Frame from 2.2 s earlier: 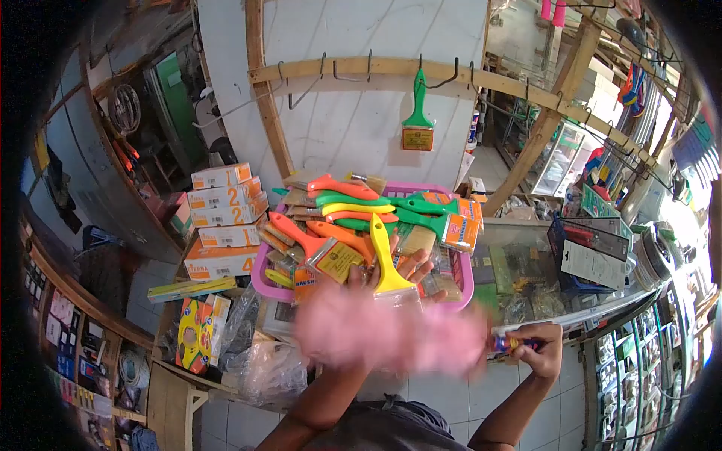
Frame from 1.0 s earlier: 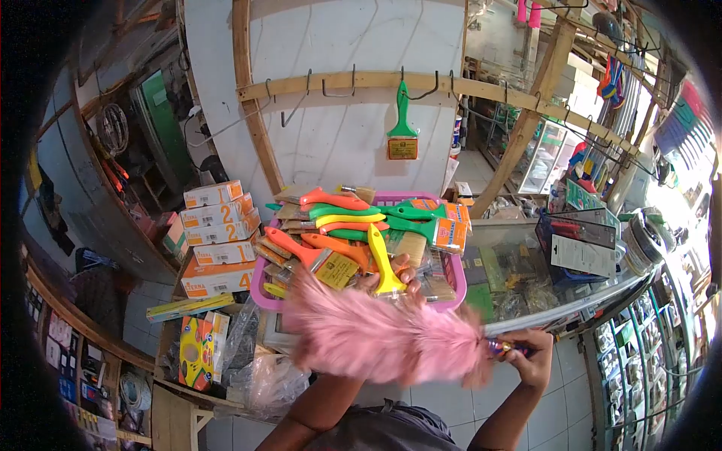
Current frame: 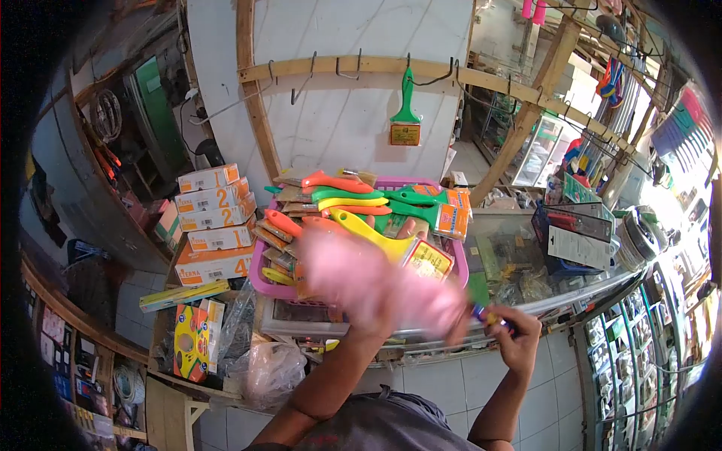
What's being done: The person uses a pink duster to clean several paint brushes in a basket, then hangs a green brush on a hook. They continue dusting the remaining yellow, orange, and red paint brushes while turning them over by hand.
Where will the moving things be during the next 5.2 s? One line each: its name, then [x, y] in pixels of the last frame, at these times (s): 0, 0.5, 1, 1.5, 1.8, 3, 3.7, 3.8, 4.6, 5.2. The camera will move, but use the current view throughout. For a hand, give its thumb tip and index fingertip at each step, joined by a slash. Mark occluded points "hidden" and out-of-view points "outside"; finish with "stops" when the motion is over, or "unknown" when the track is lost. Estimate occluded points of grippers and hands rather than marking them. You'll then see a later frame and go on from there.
pink feather duster: [395, 291] [395, 368] [404, 333] [409, 268] [431, 267] [502, 246] hidden hidden [491, 251] [491, 251]
yellow-handled paint brush: [395, 247] [381, 263] [387, 269] [355, 274] [386, 263] [459, 161] [473, 129] [476, 131] [480, 135] [420, 127]
left hand: [358, 258]/[391, 219] [321, 265]/[362, 226] [319, 280]/[360, 240] [323, 280]/[359, 242] [377, 265]/[375, 230] [453, 178]/[438, 146] [464, 127]/[456, 121] [461, 123]/[458, 125] [463, 121]/[465, 129] [397, 137]/[397, 125]
right hand: [491, 322]/[493, 309] [505, 342]/[503, 327] [510, 351]/[505, 330] [495, 324]/[496, 311] [526, 320]/[516, 313] [516, 271]/[521, 257] [478, 147]/[472, 138] [482, 146]/[474, 140] [492, 133]/[477, 125] [424, 138]/[425, 141]

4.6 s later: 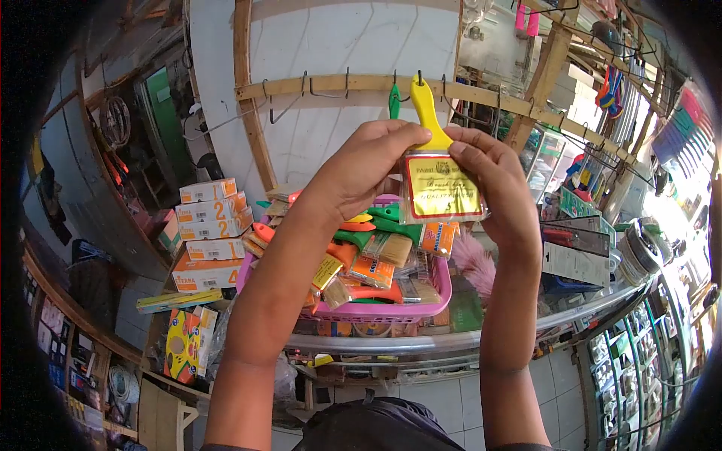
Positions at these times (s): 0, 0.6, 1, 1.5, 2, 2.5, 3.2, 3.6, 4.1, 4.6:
pink feather duster: [477, 266] [477, 266] [477, 266] [477, 266] [477, 266] [477, 266] [477, 266] [484, 273] [475, 250] [406, 248]
yellow-handled paint brush: [435, 144] [401, 143] [395, 134] stops
orange-handled paint brush with yellow label: [315, 263] [315, 263] [315, 263] [315, 263] [315, 263] [295, 248] [348, 264] [352, 252] [360, 252] [360, 254]
left hand: [426, 133]/[432, 141] [379, 154]/[381, 141] [347, 184]/[355, 174] [264, 259]/[271, 247] [231, 282]/[238, 275] [241, 290]/[248, 282] [339, 281]/[340, 257] [341, 260]/[353, 242] [336, 256]/[351, 236] [324, 262]/[355, 239]
right hand: [457, 143]/[445, 136] [409, 154]/[411, 157] [403, 144]/[411, 149] [423, 170]/[428, 166] [306, 275]/[320, 238] [297, 271]/[316, 227] [380, 314]/[401, 267] [508, 308]/[517, 300] [480, 332]/[481, 329] [422, 340]/[432, 323]

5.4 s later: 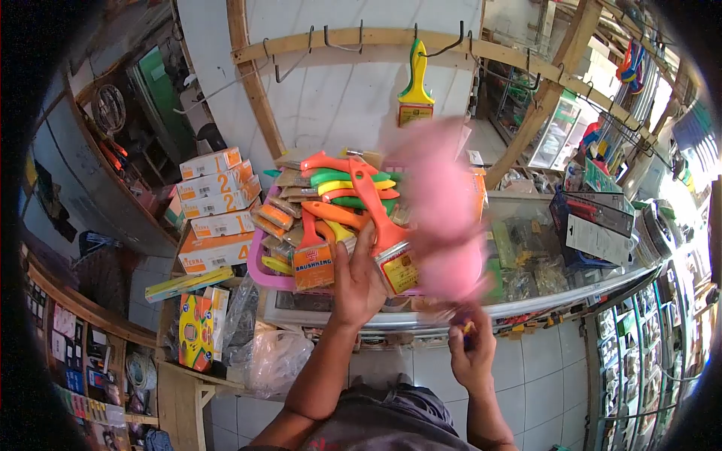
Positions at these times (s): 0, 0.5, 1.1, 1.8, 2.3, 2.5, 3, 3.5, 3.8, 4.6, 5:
pink feather duster: [446, 225] [351, 289] [377, 265] [360, 306] [363, 281] [426, 229] [407, 246] [371, 288] [413, 231] [385, 281] [413, 243]
orange-handled paint brush with yellow label: [389, 235] [391, 236] [393, 233] [395, 240] [393, 237] [386, 242] [386, 239] [386, 237] [385, 256] [391, 237] [383, 252]
left hand: [334, 250]/[376, 218] [339, 242]/[381, 217] [340, 247]/[384, 224] [351, 246]/[392, 224] [317, 252]/[371, 223] [316, 252]/[378, 221] [319, 247]/[373, 213] [321, 247]/[379, 218] [315, 251]/[375, 221] [323, 245]/[377, 217] [338, 256]/[392, 214]
right hand: [450, 334]/[462, 310] [429, 347]/[438, 324] [432, 344]/[437, 321] [442, 347]/[441, 319] [440, 344]/[439, 323] [447, 336]/[451, 316] [461, 332]/[464, 310] [460, 334]/[459, 312] [459, 333]/[460, 311] [473, 332]/[471, 306] [468, 330]/[462, 306]

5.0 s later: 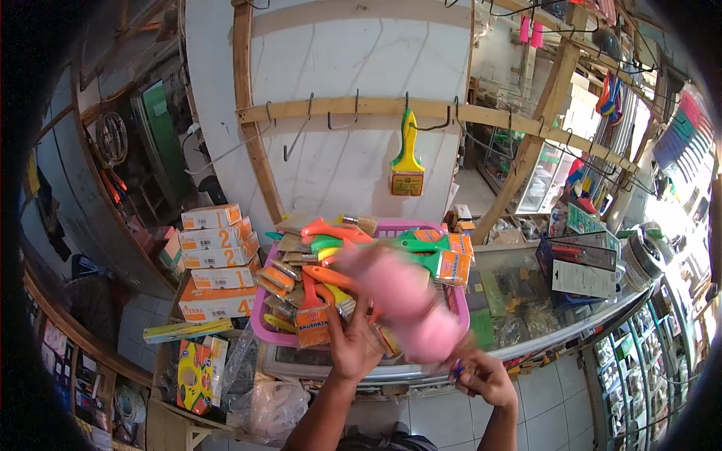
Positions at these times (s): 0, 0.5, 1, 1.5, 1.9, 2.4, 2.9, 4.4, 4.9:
pink feather duster: [406, 307] [418, 299] [433, 283] [409, 301] [398, 321] [422, 302] [424, 386] [409, 365] [425, 405]
orange-handled paint brush with yellow label: [380, 316] [381, 307] [383, 302] [386, 325] [383, 322] [381, 318] [390, 306] stops
left hand: [341, 320]/[387, 280] [342, 305]/[381, 291] [331, 308]/[378, 280] [372, 318]/[377, 283] [367, 322]/[379, 291] [359, 327]/[370, 286] [327, 303]/[380, 287] [317, 303]/[377, 282] [319, 309]/[383, 281]
right hand: [459, 377]/[452, 357] [458, 379]/[453, 363] [458, 374]/[455, 355] [464, 377]/[464, 357] [464, 382]/[460, 363] [466, 380]/[467, 362] [492, 384]/[488, 370] [491, 383]/[485, 369] [503, 387]/[493, 372]

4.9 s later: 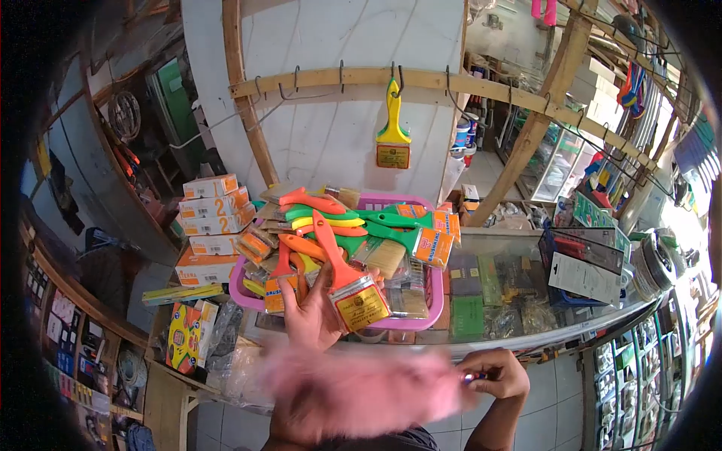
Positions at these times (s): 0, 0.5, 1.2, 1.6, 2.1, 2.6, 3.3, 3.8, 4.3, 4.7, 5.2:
pink feather duster: [378, 390] [365, 361] [399, 308] [377, 324] [406, 282] [399, 309] [355, 342] [398, 271] [341, 377] [412, 257] [335, 393]
orange-handled paint brush with yellow label: [346, 276] [345, 279] [337, 273] [345, 272] [347, 281] [334, 262] [344, 277] [344, 284] [343, 276] stops
left hand: [276, 276]/[342, 253] [287, 279]/[338, 262] [281, 279]/[334, 258] [283, 282]/[328, 262] [281, 282]/[336, 258] [280, 277]/[335, 257] [274, 279]/[341, 257] [278, 277]/[338, 256] [277, 278]/[337, 254] [281, 283]/[332, 257] [279, 283]/[334, 259]
right hand: [465, 387]/[457, 368] [461, 380]/[459, 366] [470, 370]/[465, 352] [453, 380]/[453, 359] [464, 372]/[460, 354] [469, 371]/[465, 351] [447, 369]/[443, 354] [457, 344]/[453, 337] [430, 365]/[430, 355] [447, 353]/[446, 344] [428, 373]/[425, 364]

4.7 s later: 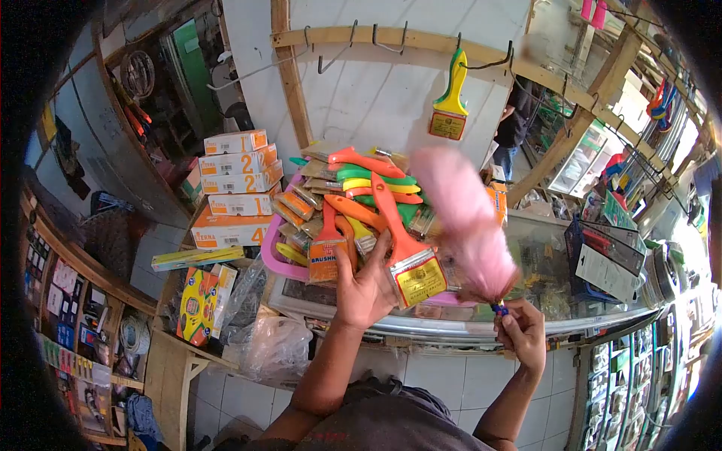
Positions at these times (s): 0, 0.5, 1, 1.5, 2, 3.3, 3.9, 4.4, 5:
pink feather duster: [469, 231] [380, 371] [378, 368] [448, 291] [506, 283] [511, 312] [456, 344] [462, 347] [469, 292]
orange-handled paint brush with yellow label: [407, 249] [407, 247] [414, 249] [441, 243] [479, 251] [517, 252] [515, 272] [512, 272] [502, 259]
left hand: [328, 250]/[392, 223] [330, 249]/[396, 226] [342, 273]/[396, 224] [373, 281]/[419, 231] [425, 269]/[478, 236] [500, 283]/[522, 274] [505, 262]/[529, 245] [503, 262]/[515, 239] [471, 244]/[499, 226]
right hand: [497, 331]/[494, 322] [478, 351]/[474, 341] [478, 367]/[480, 358] [515, 362]/[515, 351] [533, 376]/[533, 366] [554, 385]/[544, 381] [529, 387]/[523, 377] [538, 391]/[540, 380] [534, 361]/[538, 348]

